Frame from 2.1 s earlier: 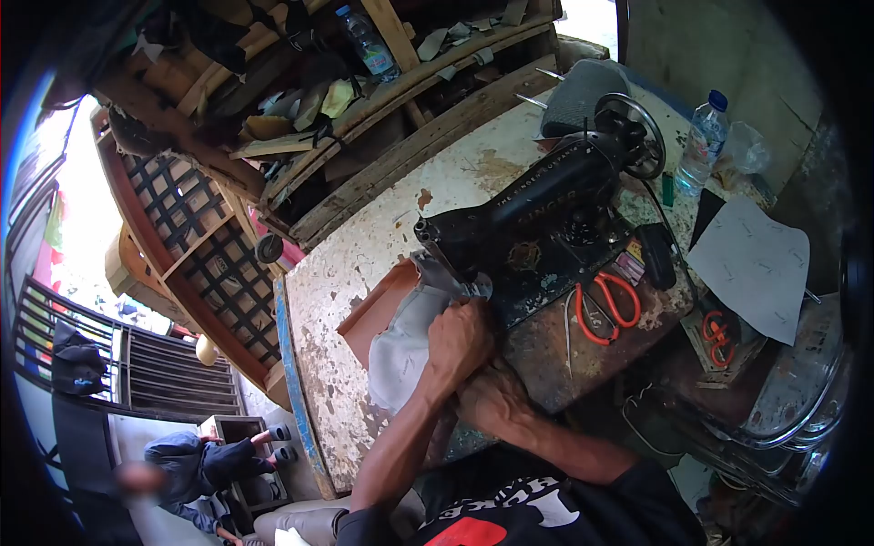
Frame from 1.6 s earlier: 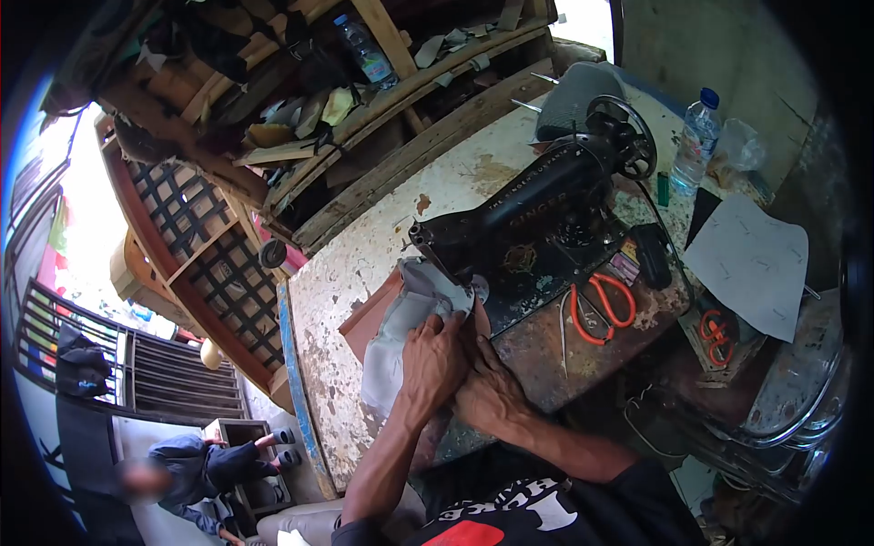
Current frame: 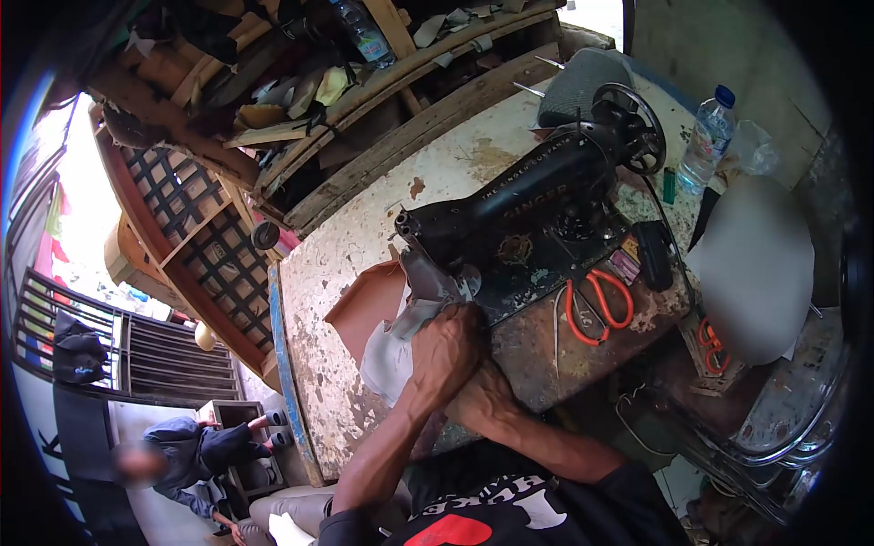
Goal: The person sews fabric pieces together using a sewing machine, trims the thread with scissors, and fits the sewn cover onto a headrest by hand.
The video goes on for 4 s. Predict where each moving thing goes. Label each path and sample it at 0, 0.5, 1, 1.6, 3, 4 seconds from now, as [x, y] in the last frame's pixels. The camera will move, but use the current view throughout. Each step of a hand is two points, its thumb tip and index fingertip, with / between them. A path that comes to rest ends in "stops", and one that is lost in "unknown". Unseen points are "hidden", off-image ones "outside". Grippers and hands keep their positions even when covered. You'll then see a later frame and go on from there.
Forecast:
left hand: [473, 329]/[474, 317] [474, 326]/[474, 315] [474, 329]/[472, 314] [479, 333]/[471, 304] [471, 312]/[464, 282] [466, 327]/[468, 295]
right hand: [432, 384]/[435, 348] [429, 385]/[434, 347] [429, 389]/[432, 348] [433, 389]/[428, 350] [425, 371]/[430, 328] [429, 386]/[423, 354]

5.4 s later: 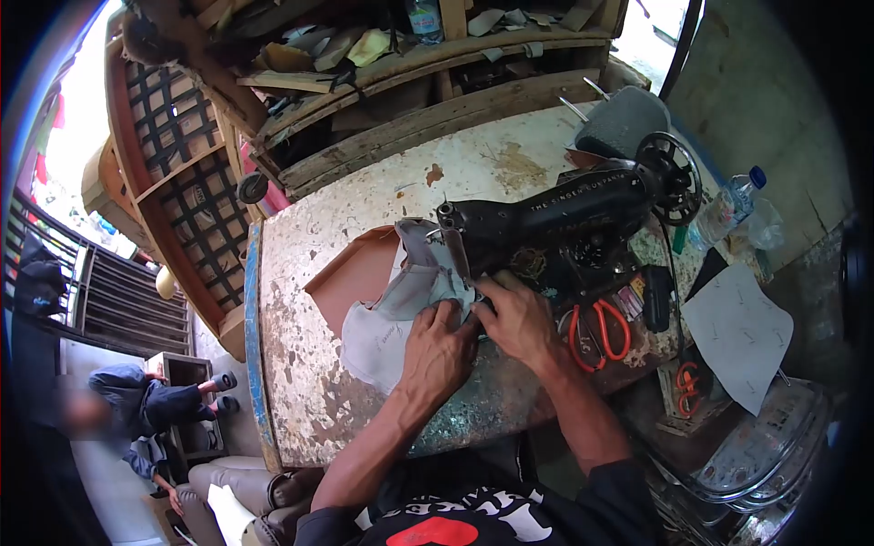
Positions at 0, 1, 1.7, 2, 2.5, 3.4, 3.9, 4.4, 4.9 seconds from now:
grey and brown fabric cover: [389, 298] [390, 297] [393, 295] [390, 294] [385, 296] [402, 293] [402, 293] [402, 293] [405, 308]
large orange-handled scissors: [594, 328] [594, 328] [518, 358] [497, 350] [498, 346] [545, 384] [507, 371] [469, 336] [619, 317]
left hand: [470, 339]/[476, 318] [460, 349]/[469, 319] [457, 350]/[458, 315] [456, 350]/[457, 315] [453, 349]/[453, 316] [521, 318]/[520, 299] [483, 267]/[479, 264] [487, 266]/[486, 256] [463, 368]/[451, 327]
right hand: [479, 300]/[477, 288] [520, 284]/[523, 266] [509, 363]/[517, 343] [470, 348]/[492, 340] [466, 342]/[496, 330] [529, 386]/[553, 367] [509, 381]/[525, 361] [471, 342]/[495, 331] [560, 306]/[571, 288]

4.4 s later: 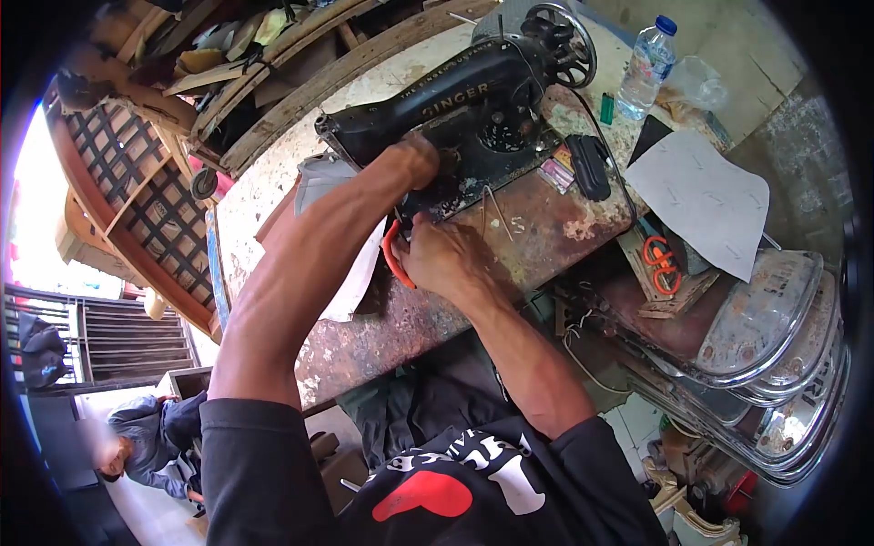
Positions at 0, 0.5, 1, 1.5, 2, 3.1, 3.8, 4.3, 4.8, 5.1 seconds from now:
grey and brown fabric cover: [314, 191] [313, 219] [309, 204] [309, 196] [309, 198] [305, 212] [313, 225] [313, 229] [309, 231] [306, 233]
large orange-handled scissors: [397, 243] [546, 189] [517, 190] stops
left hand: [412, 180]/[411, 173] [386, 267]/[359, 226] [356, 252]/[344, 236] [365, 239]/[374, 214] [366, 245]/[381, 211] [375, 236]/[380, 208] [383, 239]/[384, 208] [383, 226]/[379, 206] [381, 247]/[383, 234] [375, 260]/[381, 240]
right hand: [394, 244]/[421, 232] [470, 186]/[477, 166] [398, 203]/[390, 198] [414, 212]/[393, 207] [418, 215]/[393, 206] [414, 211]/[391, 200] [421, 211]/[392, 200] [421, 213]/[398, 200] [390, 312]/[386, 285] [390, 311]/[386, 283]

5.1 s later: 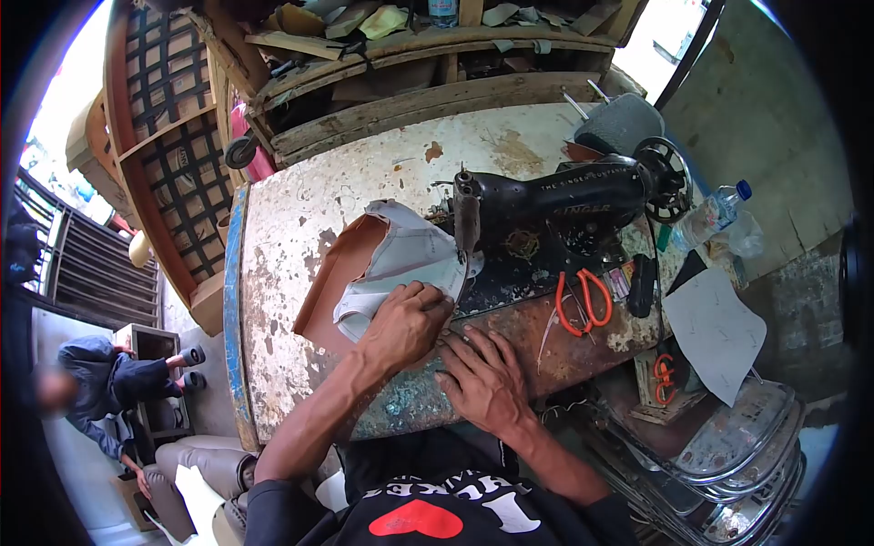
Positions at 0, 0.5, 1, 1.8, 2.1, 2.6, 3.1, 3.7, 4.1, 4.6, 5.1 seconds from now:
grey and brown fabric cover: [378, 273] [381, 272] [377, 272] [381, 275] [381, 274] [381, 273] [384, 273] [388, 277] [397, 285] [398, 279] [398, 273]
left hand: [438, 322]/[450, 305] [452, 298]/[452, 285] [450, 303]/[457, 283] [457, 296]/[459, 283] [458, 294]/[459, 281] [452, 309]/[458, 299] [452, 322]/[460, 306] [452, 343]/[462, 303] [463, 332]/[469, 303] [470, 319]/[474, 300] [473, 304]/[475, 287]
right hand: [441, 376]/[443, 348] [439, 374]/[446, 352] [439, 375]/[448, 353] [455, 362]/[462, 338] [461, 357]/[465, 333] [462, 355]/[464, 333] [462, 356]/[464, 333] [465, 357]/[465, 331] [477, 353]/[477, 327] [482, 348]/[483, 320] [485, 337]/[485, 308]

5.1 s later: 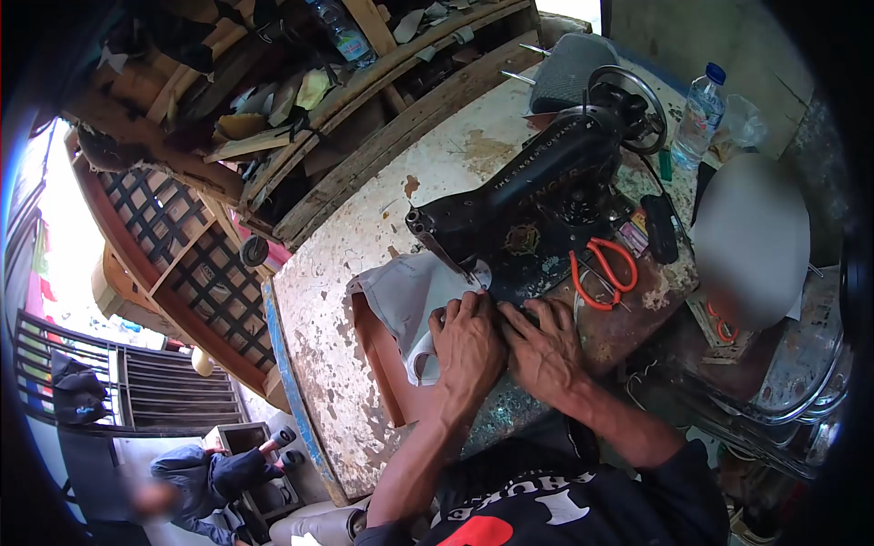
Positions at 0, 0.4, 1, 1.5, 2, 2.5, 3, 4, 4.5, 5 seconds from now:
grey and brown fabric cover: [410, 317] [407, 314] [414, 305] [415, 304] [416, 314] [412, 305] stops
left hand: [489, 319]/[488, 301] [487, 313]/[483, 296] [446, 336]/[419, 309] [420, 314]/[415, 312] [464, 412]/[408, 330] [447, 358]/[432, 339] [467, 359]/[472, 314] [459, 358]/[480, 314] [461, 357]/[481, 314] [460, 349]/[482, 313]
right hand: [513, 346]/[504, 318] [508, 341]/[500, 312] [494, 336]/[492, 312] [463, 327]/[475, 299] [439, 358]/[429, 347] [482, 334]/[479, 319] [504, 332]/[490, 324] [500, 331]/[493, 323] [503, 332]/[493, 324] [502, 344]/[496, 330]

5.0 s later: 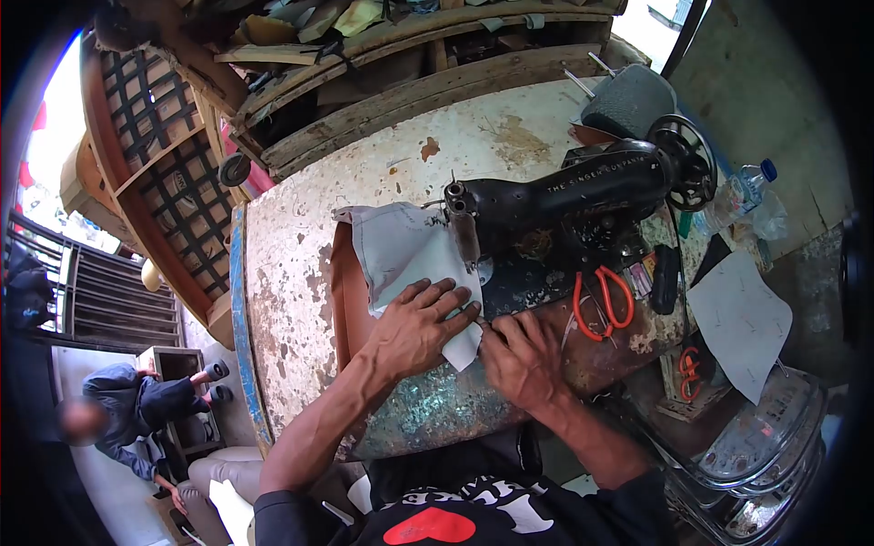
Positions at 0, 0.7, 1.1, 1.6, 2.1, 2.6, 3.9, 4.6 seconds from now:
grey and brown fabric cover: [403, 272] [400, 258] [396, 252] [396, 254] [385, 236] [395, 237] [387, 257] [379, 264]
left hand: [440, 338]/[474, 308] [440, 321]/[469, 281] [452, 324]/[465, 281] [429, 336]/[428, 306] [436, 307]/[450, 278] [431, 308]/[464, 290] [438, 308]/[469, 278] [451, 302]/[468, 279]
right hand: [488, 346]/[486, 329] [491, 313]/[484, 295] [491, 302]/[479, 279] [484, 299]/[477, 278] [485, 300]/[476, 280] [483, 299]/[472, 277] [488, 304]/[482, 280] [492, 310]/[489, 286]

